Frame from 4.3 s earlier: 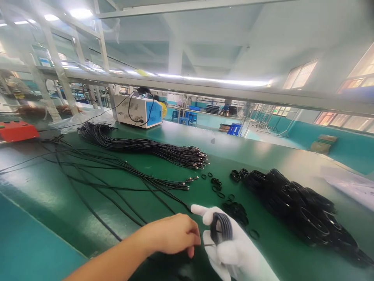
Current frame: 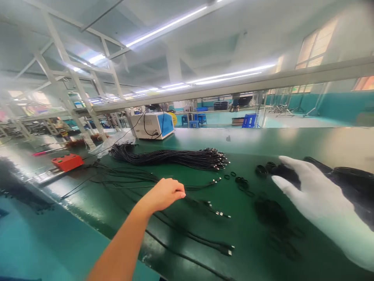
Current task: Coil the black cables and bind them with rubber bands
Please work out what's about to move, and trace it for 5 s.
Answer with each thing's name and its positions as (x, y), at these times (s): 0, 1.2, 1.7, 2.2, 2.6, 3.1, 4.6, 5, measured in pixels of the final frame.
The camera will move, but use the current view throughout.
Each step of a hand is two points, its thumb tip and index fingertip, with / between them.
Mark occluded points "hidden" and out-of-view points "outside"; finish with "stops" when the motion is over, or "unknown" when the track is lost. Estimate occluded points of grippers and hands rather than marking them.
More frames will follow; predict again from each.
black cable: hidden (280, 202) (246, 228) (254, 217) (245, 235) (246, 217) (233, 229) (240, 217)
left hand: (184, 195)/(183, 201) (214, 217)/(218, 225) (231, 214)/(234, 218) (224, 225)/(228, 234) (236, 221)/(235, 220) (225, 238)/(224, 249) (212, 221)/(218, 232) (215, 238)/(221, 246)
right hand: (277, 174)/(279, 158) (273, 184)/(263, 177) (251, 218)/(228, 221) (254, 196)/(250, 200) (249, 241)/(233, 238) (247, 203)/(240, 203) (236, 213)/(223, 206) (238, 201)/(229, 195)

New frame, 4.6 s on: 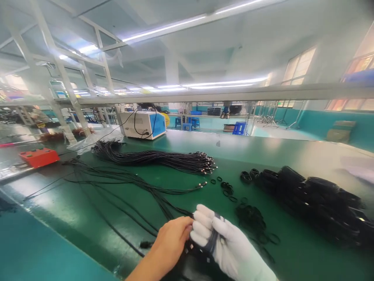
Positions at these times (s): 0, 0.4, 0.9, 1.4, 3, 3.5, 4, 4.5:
black cable: (213, 236) (221, 223) (212, 247) (217, 251) (222, 256) (218, 240) (219, 248) (218, 240)
left hand: (193, 227)/(198, 238) (195, 245)/(200, 253) (208, 239)/(204, 233) (211, 231)/(208, 229) (209, 243)/(227, 248) (204, 234)/(220, 217) (211, 237)/(213, 226) (206, 235)/(209, 228)
right hand: (216, 219)/(205, 212) (220, 207)/(212, 200) (208, 247)/(196, 242) (218, 244)/(203, 246) unknown

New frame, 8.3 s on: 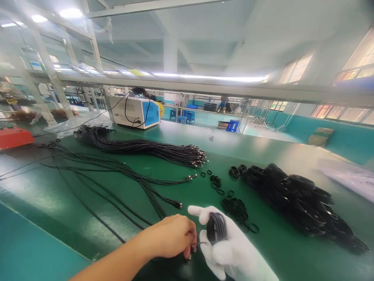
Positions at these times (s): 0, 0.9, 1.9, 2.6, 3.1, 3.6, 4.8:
black cable: (217, 229) (206, 221) (199, 216) (193, 214) (198, 220) (199, 215) (197, 211)
left hand: (189, 236)/(194, 248) (196, 217)/(203, 206) (189, 208)/(201, 205) (182, 203)/(189, 203) (189, 208)/(199, 205) (189, 207)/(200, 207) (198, 209)/(199, 200)
right hand: (211, 253)/(202, 220) (197, 230)/(197, 203) (200, 221)/(192, 216) (201, 227)/(189, 205) (202, 218)/(192, 215) (199, 225)/(193, 208) (204, 209)/(197, 203)

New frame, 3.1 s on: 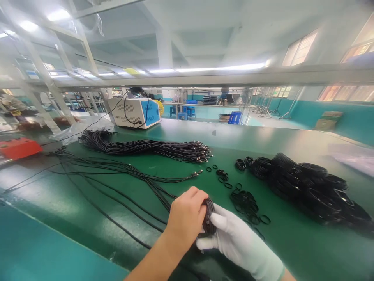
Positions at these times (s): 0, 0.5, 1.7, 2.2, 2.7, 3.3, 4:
black cable: (209, 215) (210, 210) (207, 206) (218, 199) (246, 166) (244, 162) hidden
left hand: (199, 204)/(209, 200) (199, 203)/(210, 202) (208, 205)/(208, 195) (192, 186)/(192, 187) (200, 199)/(202, 204) (201, 202)/(202, 209) (190, 223)/(193, 219)
right hand: (214, 213)/(202, 211) (211, 220)/(203, 204) (214, 204)/(207, 198) (220, 204)/(217, 190) (243, 169)/(245, 166) (240, 173)/(241, 170) (199, 217)/(193, 216)

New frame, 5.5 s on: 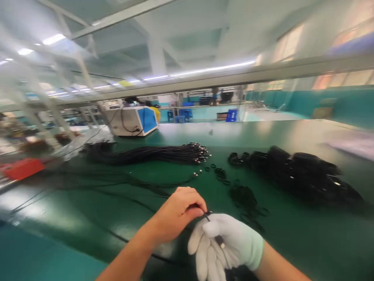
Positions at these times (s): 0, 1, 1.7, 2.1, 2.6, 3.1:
black cable: (212, 225) (223, 219) (225, 200) (218, 227) (217, 209) (218, 220)
right hand: (209, 228)/(194, 251) (228, 196)/(209, 200) (229, 182)/(227, 188) (222, 231)/(203, 230) (215, 200)/(207, 198) (221, 210)/(205, 204)

